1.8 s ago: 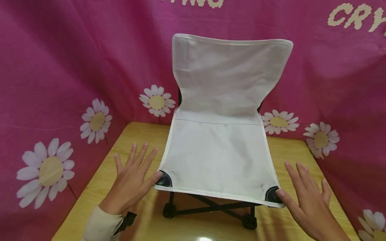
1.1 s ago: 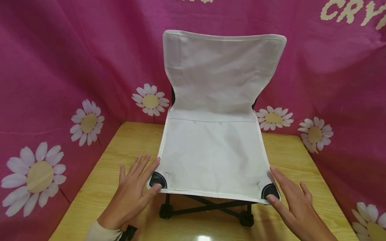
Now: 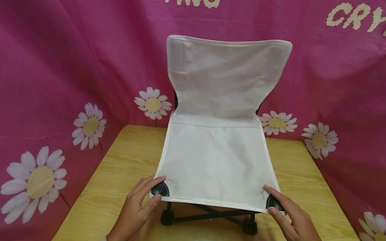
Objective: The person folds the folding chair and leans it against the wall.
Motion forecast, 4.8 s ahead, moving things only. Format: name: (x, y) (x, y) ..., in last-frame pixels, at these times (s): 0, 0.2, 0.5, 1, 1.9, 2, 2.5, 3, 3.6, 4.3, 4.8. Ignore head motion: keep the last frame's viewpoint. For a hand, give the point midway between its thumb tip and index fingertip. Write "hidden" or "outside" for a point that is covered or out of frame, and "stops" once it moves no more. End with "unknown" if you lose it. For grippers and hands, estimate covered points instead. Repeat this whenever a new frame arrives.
left hand: (167, 184) (166, 185) (166, 187) (167, 191) (166, 191) (167, 190) (167, 191) (168, 191) (170, 191) (172, 188) (172, 185)
right hand: (264, 192) (266, 194) (269, 198) (270, 203) (273, 204) (273, 204) (272, 204) (272, 204) (271, 201) (269, 199) (267, 198)

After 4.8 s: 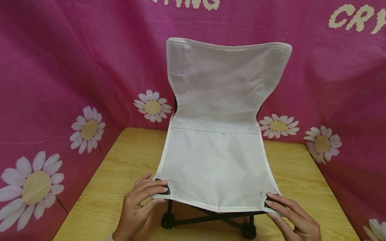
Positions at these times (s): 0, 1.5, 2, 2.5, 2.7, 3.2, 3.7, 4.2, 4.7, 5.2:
right hand: (268, 204) (266, 201) (265, 199) (265, 199) (265, 198) (263, 197) (263, 196) stops

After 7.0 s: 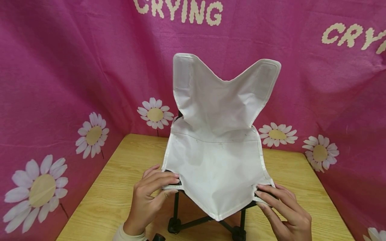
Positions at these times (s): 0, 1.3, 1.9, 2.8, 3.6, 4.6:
left hand: (182, 183) (171, 188) (172, 187) (175, 184) (179, 183) (180, 183)
right hand: (258, 194) (268, 202) (267, 201) (263, 196) (262, 194) (258, 192)

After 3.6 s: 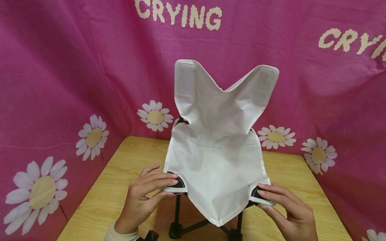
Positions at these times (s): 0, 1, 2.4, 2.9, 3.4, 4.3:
left hand: (179, 184) (180, 184) (183, 181) (185, 179) (185, 176) (189, 172)
right hand: (261, 195) (257, 193) (255, 191) (255, 189) (253, 186) (251, 181)

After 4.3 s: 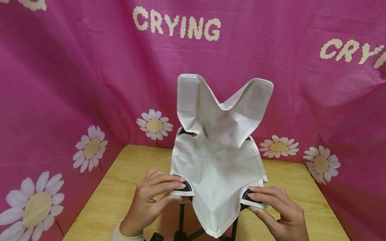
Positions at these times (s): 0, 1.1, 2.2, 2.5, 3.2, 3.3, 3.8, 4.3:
white folding chair with black frame: (217, 161) (220, 155) stops
left hand: (186, 188) (192, 181) (194, 178) (194, 178) (194, 176) stops
right hand: (252, 197) (249, 191) (247, 187) (246, 186) stops

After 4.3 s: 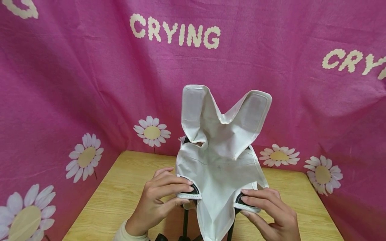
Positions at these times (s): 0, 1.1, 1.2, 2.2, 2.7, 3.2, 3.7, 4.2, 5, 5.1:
right hand: (243, 202) (241, 200) (240, 200) (237, 197) stops

